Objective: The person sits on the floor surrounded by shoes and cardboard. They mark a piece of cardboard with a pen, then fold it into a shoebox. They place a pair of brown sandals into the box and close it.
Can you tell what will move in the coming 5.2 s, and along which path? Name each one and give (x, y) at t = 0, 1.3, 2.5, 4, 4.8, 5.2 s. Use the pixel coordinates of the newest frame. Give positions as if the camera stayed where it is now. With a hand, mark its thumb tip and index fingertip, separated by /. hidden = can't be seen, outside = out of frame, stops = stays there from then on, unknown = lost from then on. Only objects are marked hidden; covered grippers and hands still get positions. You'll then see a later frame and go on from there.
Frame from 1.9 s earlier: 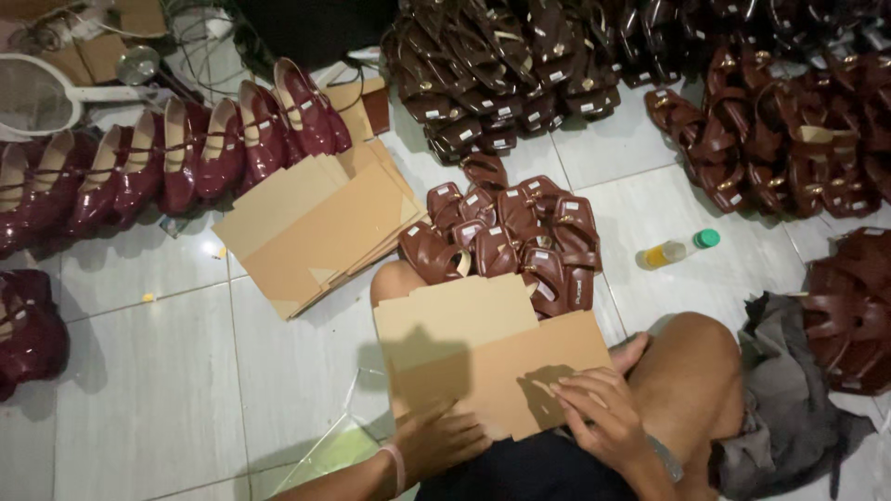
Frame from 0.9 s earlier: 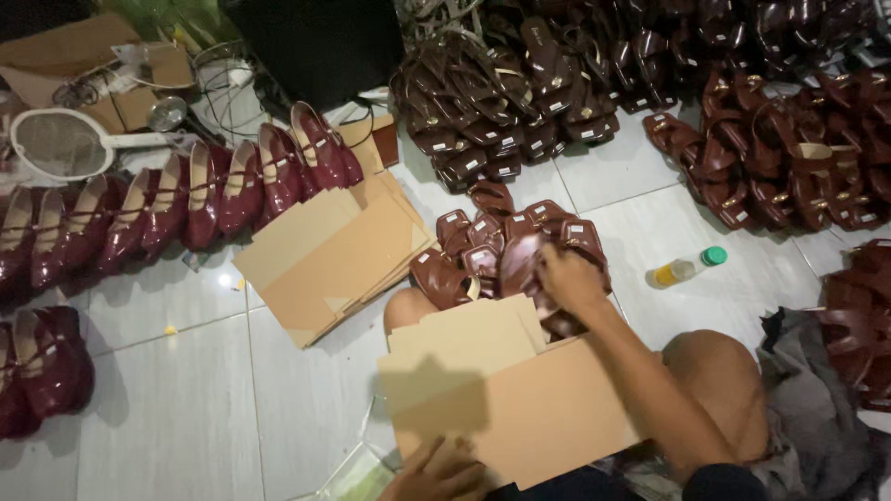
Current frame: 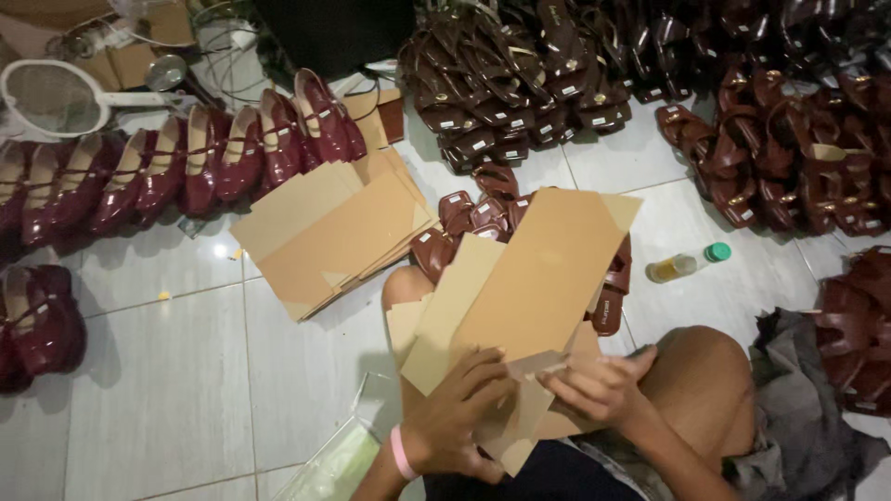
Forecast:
tan cardboard shoebox: (522, 313) (485, 330) (494, 332) (507, 367) stops
brown slide sandal: (613, 285) (613, 285) (613, 285) (662, 185) (718, 316) (659, 297)
brown slide sandal: (555, 289) (555, 289) (555, 289) (569, 220) (584, 367) (611, 384)
left hand: (500, 472)/(517, 391) (440, 343)/(441, 317) (451, 325)/(436, 310) (375, 338)/(342, 312) (573, 307)/(596, 268) (547, 310)/(559, 272)
right hand: (549, 387)/(541, 375) (510, 321)/(510, 311) (518, 309)/(529, 273) (615, 222)/(610, 211) (646, 336)/(648, 329) (646, 338)/(691, 340)

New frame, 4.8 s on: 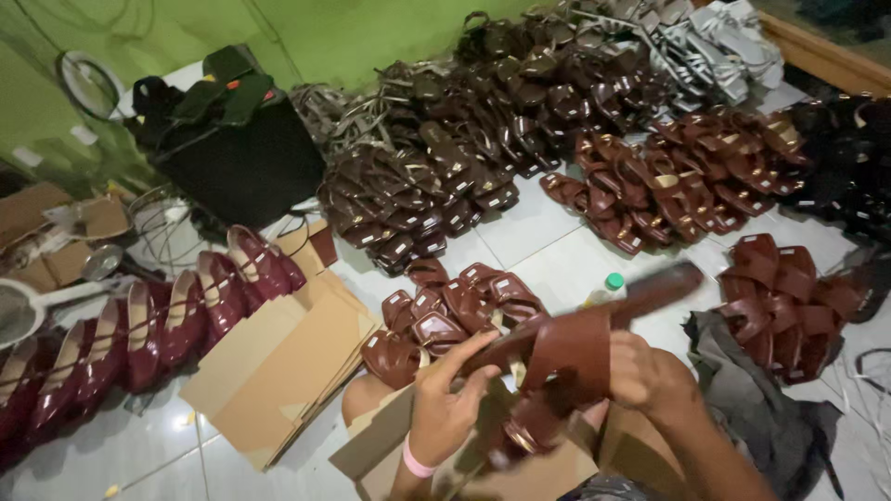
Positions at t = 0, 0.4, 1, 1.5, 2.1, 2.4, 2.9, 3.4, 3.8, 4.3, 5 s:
tan cardboard shoebox: (397, 443) (397, 443) (397, 443) (397, 443) (397, 443) (397, 443) (414, 428) (406, 432) stops
brown slide sandal: (578, 341) (531, 341) (537, 350) (508, 338) (496, 392) (470, 415) (446, 433) (407, 441) stops
brown slide sandal: (536, 422) (554, 429) (602, 419) (599, 423) (638, 418) (621, 415) (574, 419) (534, 385) (544, 384) (535, 381) (560, 404)
left hand: (490, 369)/(494, 330) (475, 378)/(476, 342) (452, 386)/(470, 364) (460, 417)/(472, 393) (429, 454)/(433, 426) (398, 475)/(401, 442) outside/(413, 439) (467, 458)/(481, 427) (474, 455)/(486, 426) (487, 456)/(468, 414) (524, 493)/(520, 478)
right hand: (577, 374)/(577, 368) (571, 377)/(600, 366) (636, 401)/(649, 389) (626, 408)/(644, 395) (665, 400)/(691, 389) (644, 397)/(668, 397) (589, 443)/(599, 450) (620, 391)/(646, 365) (591, 371)/(573, 338) (592, 395)/(579, 339) (596, 373)/(550, 346)

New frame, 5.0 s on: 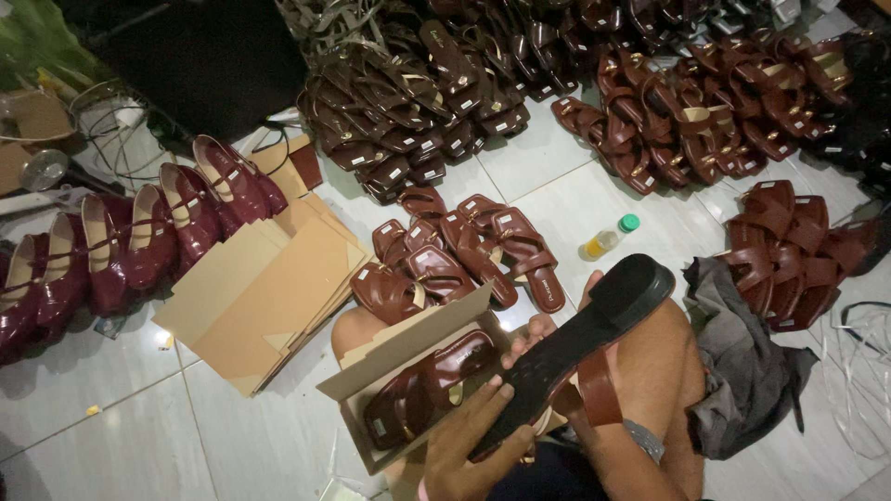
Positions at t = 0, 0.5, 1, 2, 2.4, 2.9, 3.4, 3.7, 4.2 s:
tan cardboard shoebox: (415, 376) (415, 376) (415, 376) (413, 363) (412, 336) (417, 352) (425, 351) stops
brown slide sandal: (574, 351) (578, 354) (529, 320) (475, 323) (457, 351) (442, 371) stops
left hand: (530, 437)/(530, 425) (533, 442)/(532, 437) (492, 390)/(488, 354) (382, 397)/(350, 356) (425, 397)/(375, 326) (399, 430)/(384, 400) (399, 436)/(396, 408) (392, 446)/(401, 419) (414, 438)/(404, 412)
right hand: (612, 319)/(565, 289) (604, 327)/(568, 285) (551, 399)/(554, 299) (524, 391)/(475, 281) (534, 387)/(460, 325) (496, 364)/(469, 338) (515, 344)/(485, 324) (512, 353)/(477, 327) (491, 357)/(463, 322)

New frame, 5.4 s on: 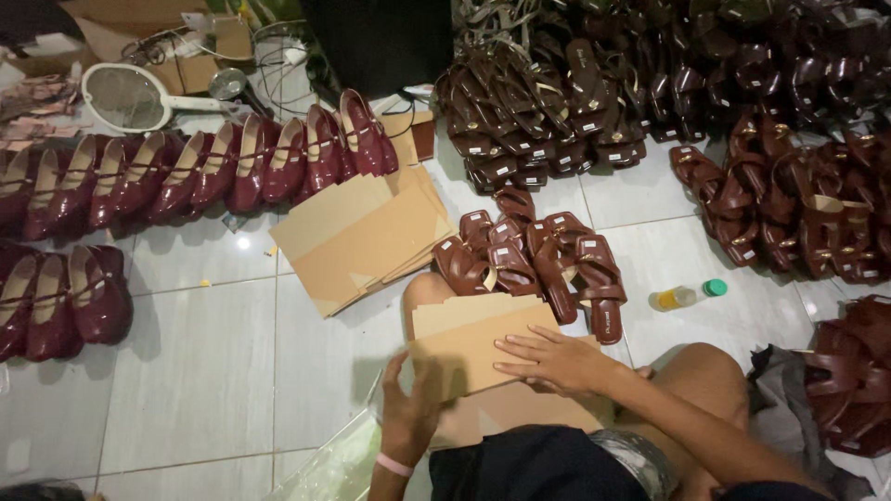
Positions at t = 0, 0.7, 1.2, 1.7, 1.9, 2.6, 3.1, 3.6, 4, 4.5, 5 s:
tan cardboard shoebox: (484, 351) (482, 350) (480, 350) (299, 366) (283, 354) stops
tan cardboard shoebox: (512, 413) (512, 413) (512, 413) (512, 413) (493, 369) (516, 360) (504, 351) (500, 351) (503, 350) (485, 341) (470, 342)
left hand: (441, 391)/(431, 357) (463, 404)/(473, 387) (477, 394)/(479, 356) (328, 401)/(322, 332) (430, 397)/(435, 370) (454, 419)/(438, 360) (453, 375)/(462, 354) (459, 368)/(470, 354) (472, 361)/(465, 351) (393, 327)/(395, 308) (398, 329)/(390, 315)
right hand: (535, 384)/(495, 364) (540, 384)/(508, 362) (524, 390)/(505, 367) (552, 364)/(548, 341) (557, 376)/(552, 357) (553, 414)/(565, 387) (520, 353)/(521, 335) (538, 360)/(538, 338) (540, 337)/(551, 307) (538, 364)/(557, 352) (580, 284)/(602, 274)

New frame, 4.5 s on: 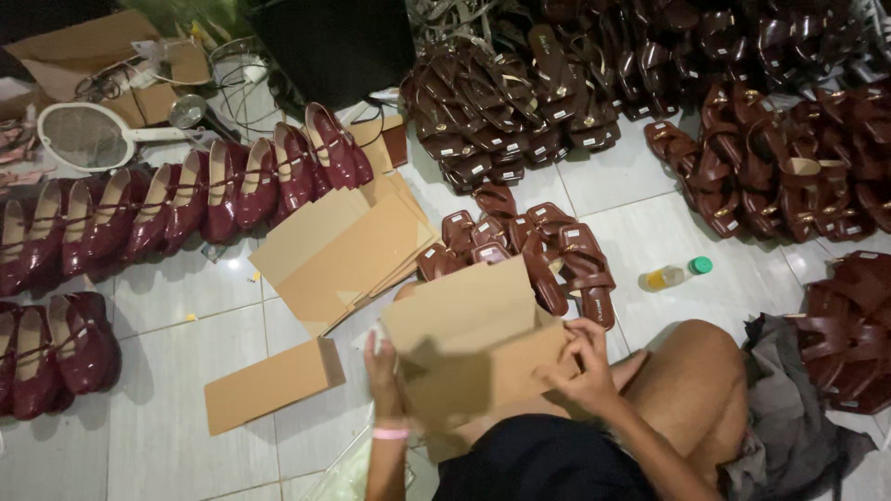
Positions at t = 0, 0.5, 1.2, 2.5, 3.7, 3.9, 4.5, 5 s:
tan cardboard shoebox: (473, 348) (462, 348) (498, 366) stops
brown slide sandal: (586, 273) (586, 264) (604, 229) (648, 329) (615, 321) (614, 323) (612, 322) (621, 336)
brown slide sandal: (537, 264) (537, 264) (552, 243) (551, 328) (602, 377) (610, 374) (606, 368) (568, 322)
left hand: (382, 342)/(382, 322) (387, 344)/(378, 329) (346, 373)/(347, 356) (555, 376)/(578, 350) (525, 365)/(542, 357) (524, 366)/(543, 358) (515, 367)/(535, 358) (532, 371)/(548, 370)
right hand: (531, 363)/(549, 348) (565, 276)/(586, 263) (562, 249)/(561, 235) (656, 317)/(650, 290) (654, 363)/(643, 359) (661, 355)/(651, 342) (655, 357)/(658, 355) (661, 361)/(666, 353)

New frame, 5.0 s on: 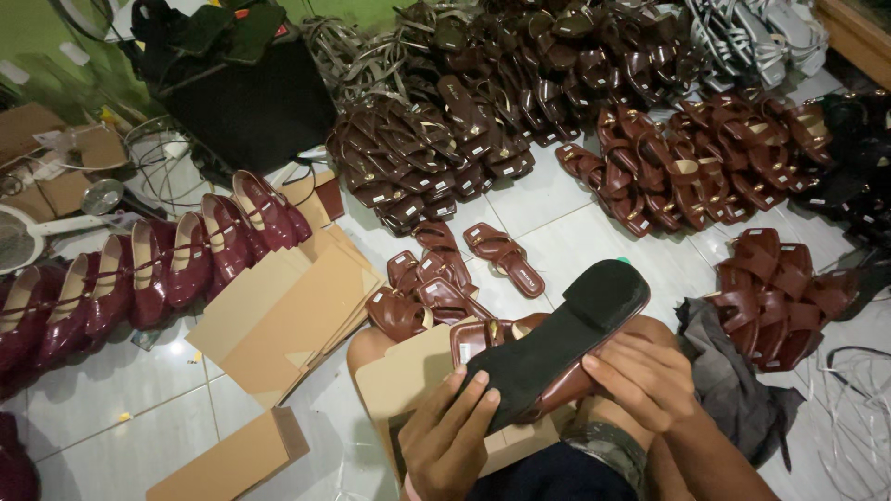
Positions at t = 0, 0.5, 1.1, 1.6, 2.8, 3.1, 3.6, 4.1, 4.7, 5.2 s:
brown slide sandal: (554, 345) (549, 343) (543, 348) (544, 337) (514, 376) (448, 439) (451, 417) (404, 431) stops
brown slide sandal: (508, 341) (552, 389) (502, 344) (498, 341) (634, 323) (631, 326) (578, 373) (532, 355) (536, 343) (543, 347)
left hand: (476, 396)/(490, 392) (454, 404)/(471, 392) (471, 422)/(478, 405) (471, 400)/(478, 384) (443, 433)/(445, 397) (409, 458)/(412, 424) (439, 449)/(436, 397) (487, 414)/(481, 376) (477, 400)/(469, 362) (465, 403)/(445, 368)
right hand: (592, 361)/(594, 352) (598, 375)/(610, 366) (586, 373)/(584, 364) (580, 359)/(583, 344) (665, 311)/(702, 308) (665, 325)/(698, 332) (619, 353)/(634, 358) (600, 318)/(632, 299) (604, 337)/(536, 319) (583, 380)/(535, 338)

